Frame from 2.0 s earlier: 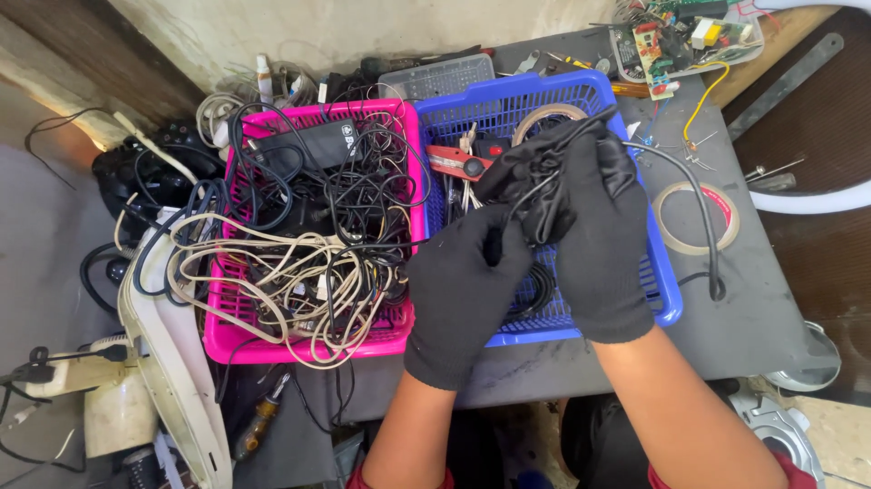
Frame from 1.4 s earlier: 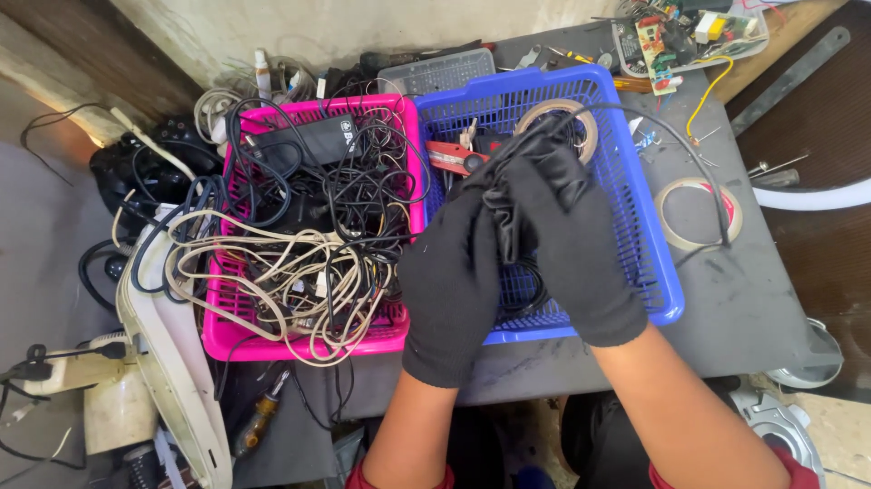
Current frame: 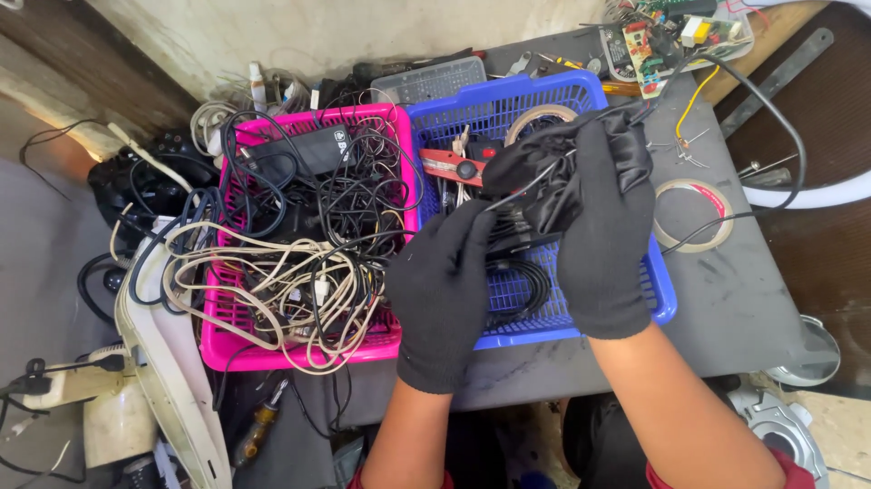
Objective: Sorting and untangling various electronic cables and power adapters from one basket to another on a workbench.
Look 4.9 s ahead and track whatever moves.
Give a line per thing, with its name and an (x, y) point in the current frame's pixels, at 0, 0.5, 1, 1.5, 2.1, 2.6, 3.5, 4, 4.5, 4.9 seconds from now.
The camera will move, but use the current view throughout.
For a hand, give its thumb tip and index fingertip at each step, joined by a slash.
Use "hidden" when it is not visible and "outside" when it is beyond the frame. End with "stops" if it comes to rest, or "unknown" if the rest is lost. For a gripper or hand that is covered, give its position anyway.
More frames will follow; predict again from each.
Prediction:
black satin cloth: (561, 174) (522, 192) (520, 183) (570, 168) (509, 188) (552, 175) (522, 187) (533, 185) (516, 183) (511, 195)
long black cable: (547, 177) (569, 140) (569, 147) (543, 184) (525, 152) (527, 170) (507, 177) (520, 179) (489, 197) (500, 188)
left hand: (487, 216)/(488, 208) (486, 210)/(489, 198) (485, 220)/(479, 213) (497, 215)/(491, 212) (477, 206)/(469, 203) (473, 205)/(463, 207) (475, 207)/(469, 207) (487, 205)/(482, 200) stops
right hand: (594, 133)/(600, 113) (522, 160)/(514, 146) (511, 171)/(486, 172) (619, 133)/(607, 124) (460, 179)/(454, 177) (578, 132)/(571, 124) (519, 153)/(509, 157) (556, 139)/(538, 139) (480, 176)/(483, 172) (520, 153)/(504, 161)

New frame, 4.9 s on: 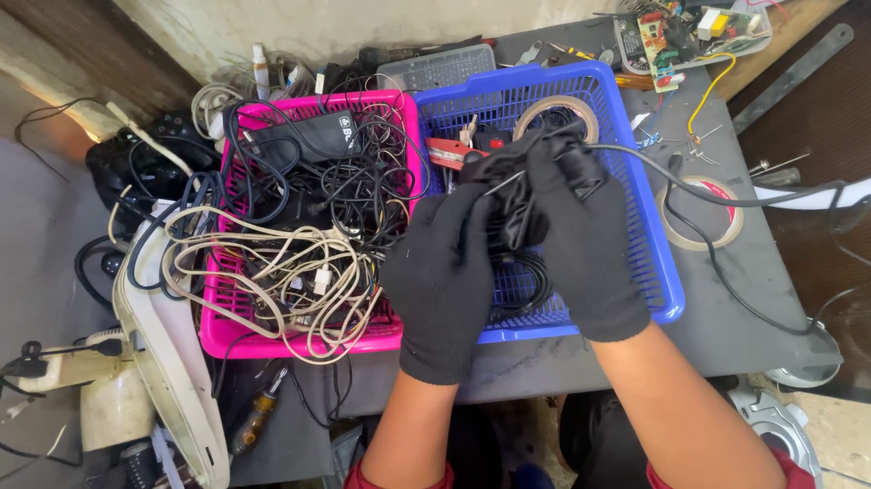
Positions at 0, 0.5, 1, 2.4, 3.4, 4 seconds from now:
black satin cloth: (520, 187) (519, 184) (576, 162) (519, 184) (521, 186) (572, 167)
long black cable: (509, 181) (502, 178) (540, 172) (519, 157) (507, 152) (547, 177)
left hand: (488, 198)/(486, 190) (483, 202)/(477, 192) (489, 201)/(482, 198) (480, 208)/(474, 199) (469, 214)/(463, 198) (490, 208)/(482, 199)
right hand: (532, 145)/(514, 152) (509, 146)/(503, 149) (610, 121)/(599, 108) (481, 167)/(474, 174) (452, 187)/(463, 171) (612, 129)/(608, 109)

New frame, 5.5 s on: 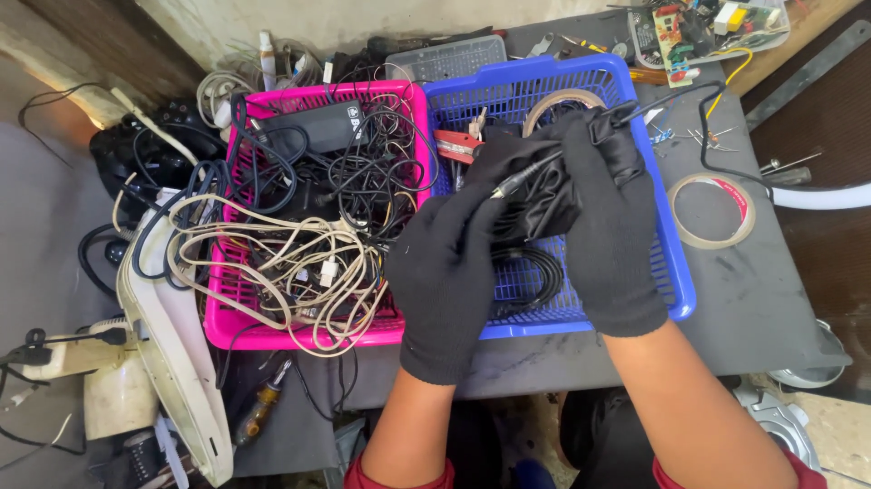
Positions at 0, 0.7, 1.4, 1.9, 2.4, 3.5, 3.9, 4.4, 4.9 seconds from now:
black satin cloth: (551, 179) (524, 183) (519, 193) (592, 163) (521, 190) (563, 177) (483, 237) (522, 199) (533, 186)
long black cable: (533, 170) (490, 194) (503, 186) (507, 132) (467, 219) (503, 220) (467, 226) (447, 193) (463, 200)
left hand: (496, 202)/(494, 188) (478, 199)/(475, 206) (487, 205)/(485, 180) (398, 205)/(406, 179) (395, 229)/(478, 180) (318, 227)/(363, 267) (381, 206)/(408, 232) (482, 202)/(495, 175) (508, 216)/(505, 168)
right hand: (564, 129)/(554, 117) (494, 174)/(484, 167) (505, 139)/(488, 169) (652, 108)/(617, 116) (483, 184)/(485, 158) (631, 130)/(588, 133) (439, 244)/(436, 236) (477, 197)/(472, 188) (485, 182)/(493, 112)

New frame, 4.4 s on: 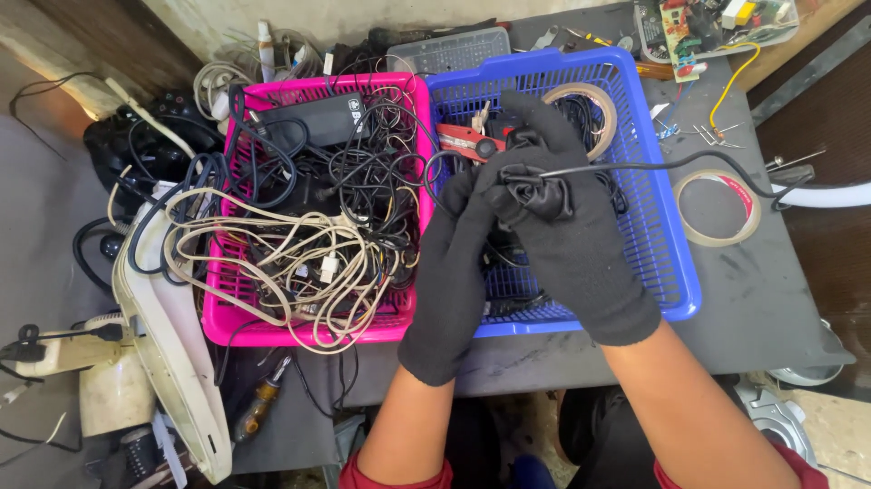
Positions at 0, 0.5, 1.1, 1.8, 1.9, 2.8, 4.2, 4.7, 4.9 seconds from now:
black satin cloth: (533, 190) (543, 177) (537, 186) (598, 162) (556, 179) (527, 189) (524, 195) (536, 187) (532, 196)
long black cable: (456, 183) (472, 191) (468, 180) (436, 183) (441, 194) (436, 221) (452, 189) (472, 201) (470, 203)
left hand: (491, 194)/(504, 166) (518, 208)/(514, 159) (497, 194)/(509, 175) (398, 185)/(440, 222) (410, 188)/(456, 215) (371, 204)/(424, 214) (468, 186)/(501, 177) (517, 214)/(514, 171) (521, 213)/(523, 177)
right hand: (488, 188)/(482, 179) (495, 172)/(503, 101) (542, 149)/(538, 135) (660, 105)/(623, 119) (592, 121)/(543, 142) (568, 131)/(523, 143) (568, 134)/(498, 137) (520, 157)/(491, 154) (546, 137)/(507, 140)

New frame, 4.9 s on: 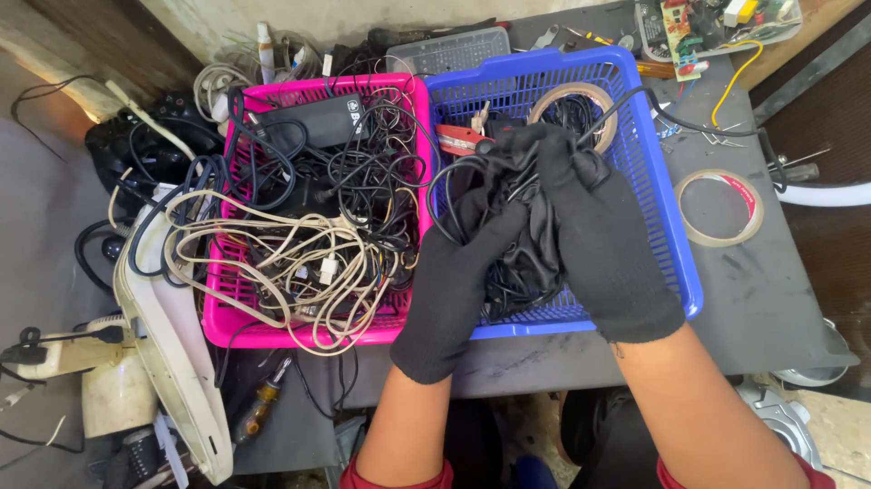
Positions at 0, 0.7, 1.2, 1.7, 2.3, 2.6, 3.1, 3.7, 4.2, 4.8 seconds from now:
black satin cloth: (531, 197) (508, 197) (582, 169) (529, 206) (532, 196) (562, 183) (571, 177) (539, 188) (606, 158) (533, 197)
long black cable: (470, 204) (450, 200) (490, 216) (466, 200) (440, 204) (448, 201) (442, 223) (465, 211) (461, 209) (430, 203)
left hand: (521, 214)/(522, 178) (502, 201)/(495, 173) (532, 219)/(537, 226) (500, 205)/(505, 237) (482, 195)/(481, 233) (482, 193)/(486, 238) (410, 185)/(449, 225) (528, 223)/(521, 187) (487, 196)/(509, 188) (466, 189)/(457, 250)
right hand: (545, 137)/(506, 141) (512, 170)/(503, 173) (648, 98)/(607, 109) (520, 152)/(492, 156) (545, 145)/(535, 138) (598, 120)/(580, 116) (583, 125)/(574, 117) (534, 148)/(515, 130) (681, 88)/(640, 89) (564, 130)/(542, 146)

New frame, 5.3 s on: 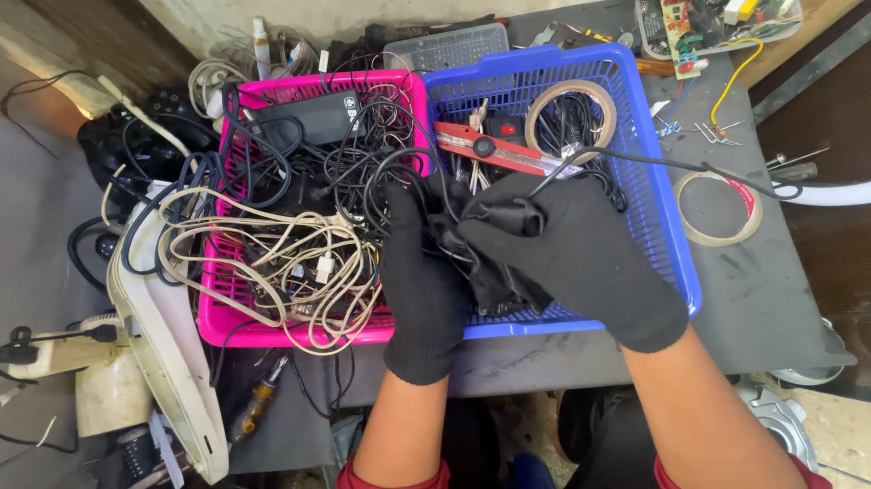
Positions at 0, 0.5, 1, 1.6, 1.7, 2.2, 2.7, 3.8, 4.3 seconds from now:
black satin cloth: (501, 244) (506, 242) (566, 173) (523, 202) (548, 186) (578, 170) (595, 172) (514, 190) (528, 213)
long black cable: (422, 211) (421, 229) (413, 234) (415, 209) (443, 215) (512, 240) (437, 222) (427, 210) (408, 212)
left hand: (392, 194)/(448, 191) (389, 190)/(424, 234) (362, 196)/(405, 236) (434, 179)/(439, 264) (459, 182)/(493, 214) (573, 276)/(567, 215) (444, 190)/(436, 247) (512, 225)/(452, 204) (399, 188)/(447, 187)
right hand: (468, 228)/(469, 227) (474, 213)/(469, 213) (622, 106)/(576, 110) (539, 140)/(515, 152) (605, 117)/(563, 119) (631, 104)/(595, 93) (663, 93)/(626, 99) (489, 190)/(490, 170) (541, 153)/(508, 179)

